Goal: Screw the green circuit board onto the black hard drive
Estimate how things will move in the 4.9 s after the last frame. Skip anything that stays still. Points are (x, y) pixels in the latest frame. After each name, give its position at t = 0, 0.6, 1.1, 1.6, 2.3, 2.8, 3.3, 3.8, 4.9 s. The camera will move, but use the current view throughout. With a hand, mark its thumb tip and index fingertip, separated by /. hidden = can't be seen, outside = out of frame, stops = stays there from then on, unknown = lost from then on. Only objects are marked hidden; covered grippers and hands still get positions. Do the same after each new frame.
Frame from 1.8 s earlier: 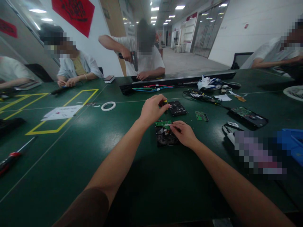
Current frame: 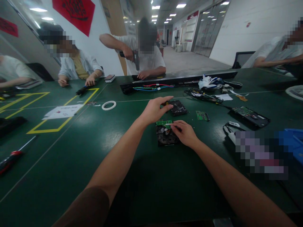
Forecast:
left hand: (171, 105)/(174, 97) (169, 103)/(173, 97) (167, 103)/(171, 99) (168, 103)/(171, 100) (167, 102)/(173, 99) (167, 101)/(170, 97) (168, 101)/(167, 100) (169, 101)/(168, 94) (169, 99)/(170, 101)

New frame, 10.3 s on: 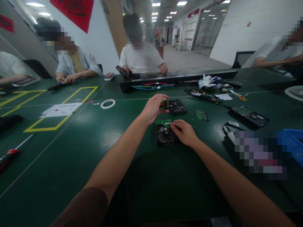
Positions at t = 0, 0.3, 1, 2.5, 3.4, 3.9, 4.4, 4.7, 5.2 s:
left hand: (166, 98)/(168, 98) (167, 97)/(170, 99) (168, 97)/(169, 99) (167, 96)/(169, 99) (170, 98)/(169, 100) (170, 98)/(169, 101) (168, 98)/(169, 98) (169, 97)/(170, 98) (173, 99)/(173, 101)

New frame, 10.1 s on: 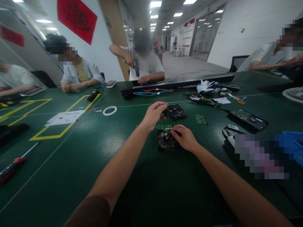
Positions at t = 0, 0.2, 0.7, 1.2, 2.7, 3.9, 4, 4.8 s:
right hand: (172, 131)/(169, 129) (172, 131)/(169, 129) (172, 131)/(169, 129) (172, 130)/(169, 129) (172, 131)/(169, 129) (169, 135)/(166, 128) (169, 135)/(166, 129) (166, 140)/(164, 131)

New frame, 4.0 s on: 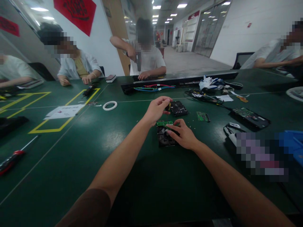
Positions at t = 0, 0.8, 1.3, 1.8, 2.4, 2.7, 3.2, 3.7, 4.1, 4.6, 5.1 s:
left hand: (170, 100)/(173, 101) (172, 102)/(174, 101) (170, 104)/(172, 100) (167, 103)/(172, 101) (170, 104)/(172, 101) (167, 103)/(173, 100) (172, 106)/(173, 100) (170, 105)/(171, 101) (171, 105)/(170, 101) (170, 105)/(170, 101) (170, 107)/(169, 100)
right hand: (169, 132)/(167, 125) (167, 137)/(165, 127) (166, 149)/(165, 127) stops

